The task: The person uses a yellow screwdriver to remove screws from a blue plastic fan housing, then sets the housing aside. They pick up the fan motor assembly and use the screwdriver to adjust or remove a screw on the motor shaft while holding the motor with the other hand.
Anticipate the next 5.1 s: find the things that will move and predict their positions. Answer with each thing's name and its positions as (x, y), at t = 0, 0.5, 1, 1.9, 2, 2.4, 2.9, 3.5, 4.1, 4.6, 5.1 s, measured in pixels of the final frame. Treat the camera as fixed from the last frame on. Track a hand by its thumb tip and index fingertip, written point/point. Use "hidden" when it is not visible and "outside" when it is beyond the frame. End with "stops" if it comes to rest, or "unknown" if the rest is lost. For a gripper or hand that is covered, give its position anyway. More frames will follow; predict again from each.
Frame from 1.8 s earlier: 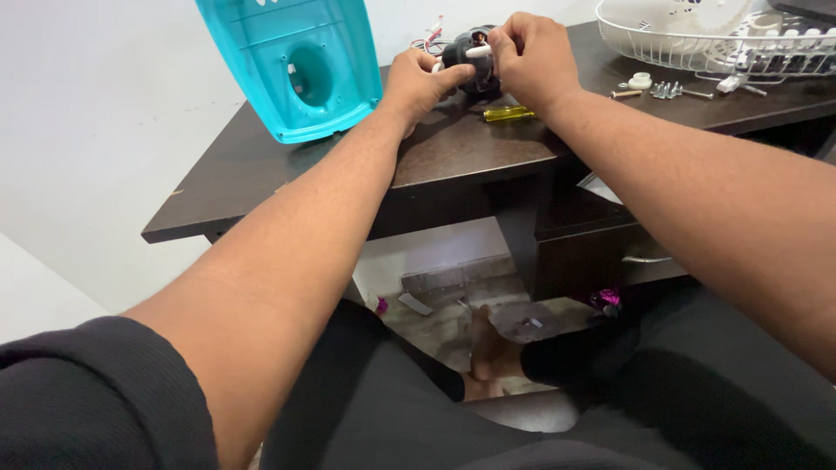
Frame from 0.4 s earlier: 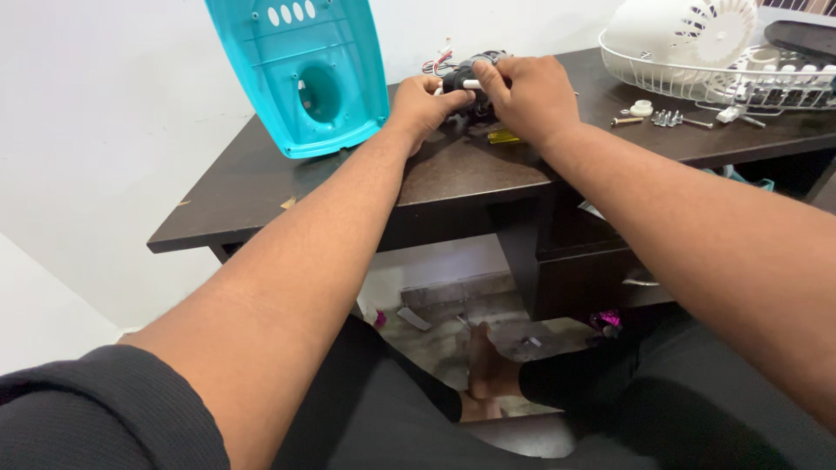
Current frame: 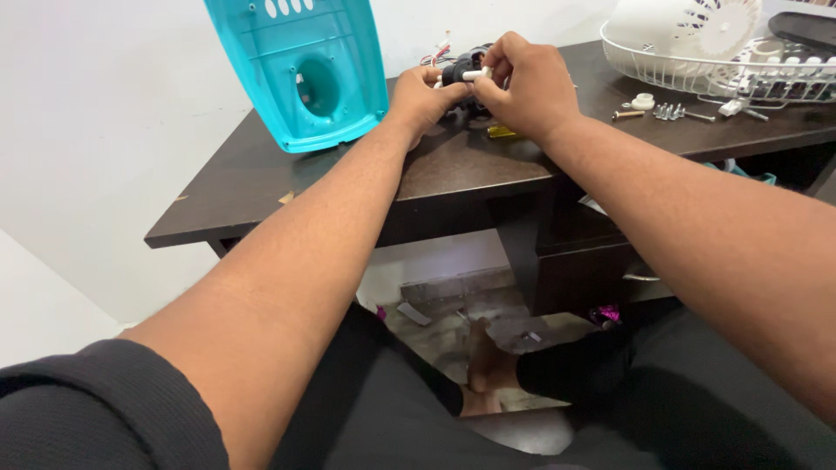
left hand: (468, 90)/(454, 84) (469, 90)/(449, 77) (467, 92)/(452, 77) (464, 89)/(433, 72) (461, 91)/(433, 76) (465, 95)/(441, 70) (468, 91)/(440, 63) (466, 101)/(439, 73) (464, 96)/(446, 81) (466, 101)/(451, 76) (440, 87)/(431, 65)
right hand: (477, 81)/(493, 70) (476, 71)/(498, 76) (474, 67)/(496, 80) (480, 84)/(489, 69) (477, 83)/(488, 72) (469, 77)/(490, 74) (477, 60)/(498, 69) (479, 71)/(495, 50) (473, 74)/(487, 82) (474, 82)/(489, 75) (483, 78)/(492, 66)

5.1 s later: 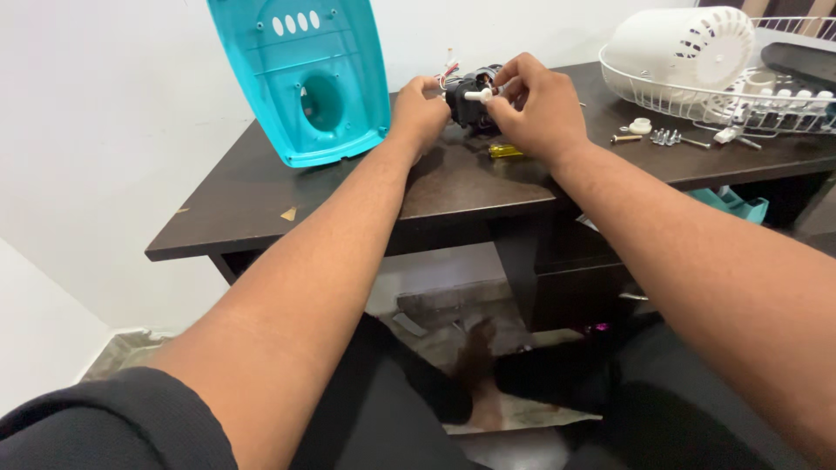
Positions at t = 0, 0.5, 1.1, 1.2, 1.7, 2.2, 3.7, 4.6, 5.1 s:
left hand: (446, 106)/(438, 83) (443, 111)/(445, 92) (469, 123)/(450, 95) (471, 122)/(449, 93) (466, 117)/(451, 91) (466, 114)/(449, 94) (470, 115)/(449, 96) (469, 116)/(447, 100) (467, 116)/(448, 106)
right hand: (491, 99)/(500, 88) (490, 110)/(491, 87) (473, 103)/(492, 103) (475, 104)/(492, 100) (476, 104)/(490, 95) (476, 110)/(486, 96) (484, 89)/(498, 105) (477, 106)/(492, 96) (476, 111)/(494, 97)

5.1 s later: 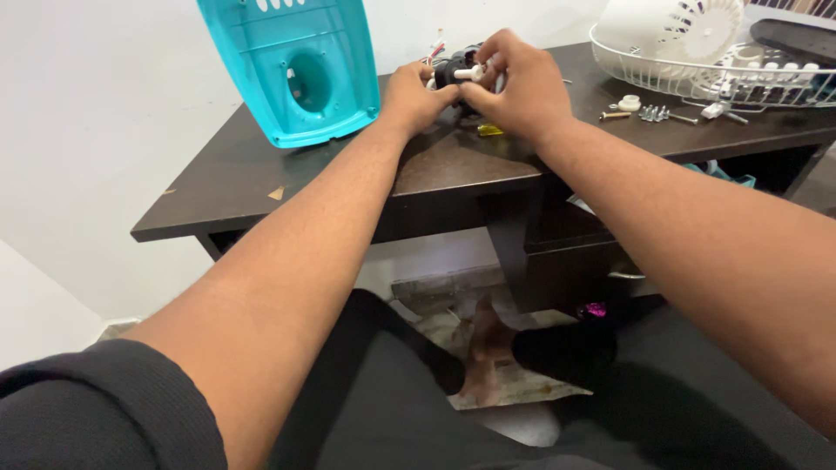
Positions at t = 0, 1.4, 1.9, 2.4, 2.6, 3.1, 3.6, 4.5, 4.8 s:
left hand: (460, 92)/(441, 83) (458, 92)/(433, 71) (459, 94)/(431, 66) (459, 96)/(438, 77) (461, 97)/(441, 84) (462, 96)/(440, 76) (463, 93)/(436, 70) (460, 92)/(440, 76) (460, 92)/(437, 70)
right hand: (467, 83)/(486, 69) (467, 66)/(488, 73) (468, 67)/(489, 74) (469, 77)/(485, 80) (470, 67)/(487, 87) (476, 59)/(491, 82) (484, 58)/(493, 83) (480, 55)/(493, 83) (471, 62)/(489, 70)

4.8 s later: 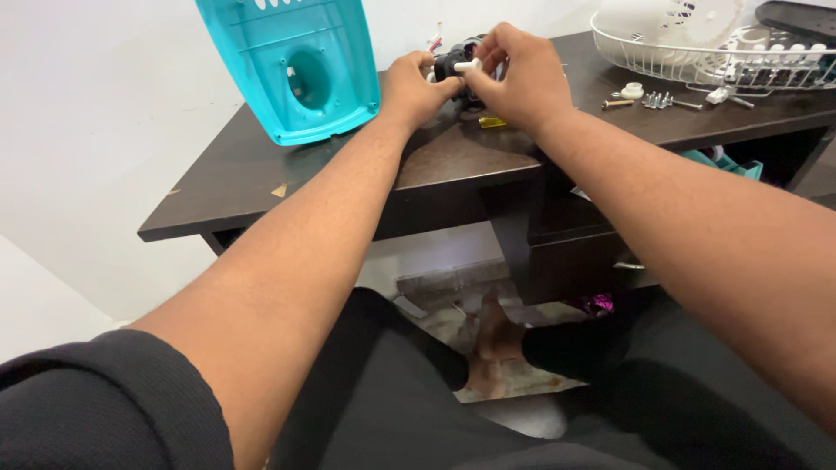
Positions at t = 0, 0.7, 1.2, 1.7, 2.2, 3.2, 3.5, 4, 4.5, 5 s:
left hand: (458, 84)/(435, 62) (454, 82)/(437, 69) (427, 78)/(416, 46) (440, 76)/(435, 39) (441, 74)/(425, 43) (442, 77)/(430, 53) (441, 76)/(427, 52) (440, 77)/(430, 55) (448, 88)/(429, 53) (446, 89)/(432, 52)
right hand: (469, 52)/(487, 61) (539, 1)/(539, 66) (543, 18)/(532, 51) (523, 52)/(530, 66) (685, 107)/(687, 97) (656, 102)/(656, 84) (649, 100)/(651, 84) (651, 101)/(651, 84) (649, 113)/(660, 79) (661, 106)/(663, 87)

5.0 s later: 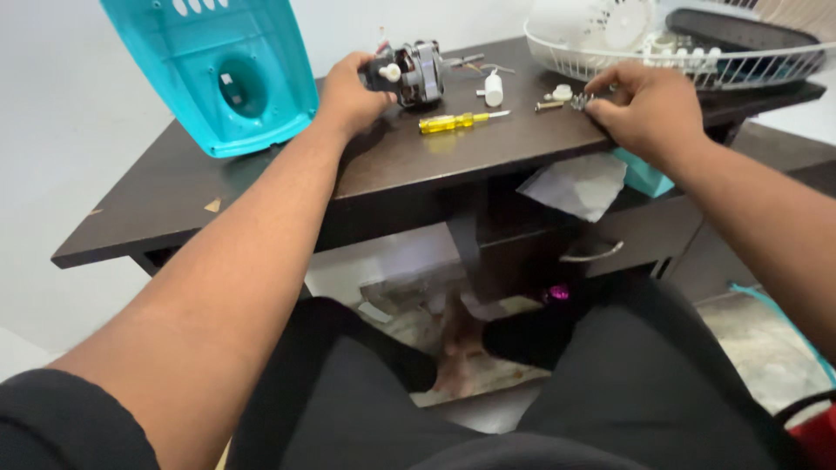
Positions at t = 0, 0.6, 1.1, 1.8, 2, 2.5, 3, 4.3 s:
right hand: (593, 109)/(594, 91) (597, 108)/(597, 94) (609, 101)/(604, 93) (600, 105)/(599, 95) (598, 107)/(598, 96) (593, 109)/(596, 99) (605, 107)/(601, 95) (596, 107)/(598, 102)

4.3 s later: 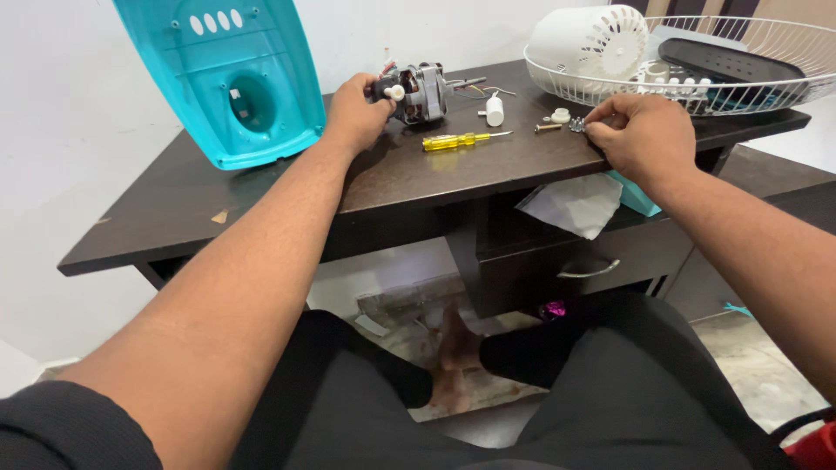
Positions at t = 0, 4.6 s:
right hand: (591, 129)/(593, 124) (430, 69)/(446, 80)

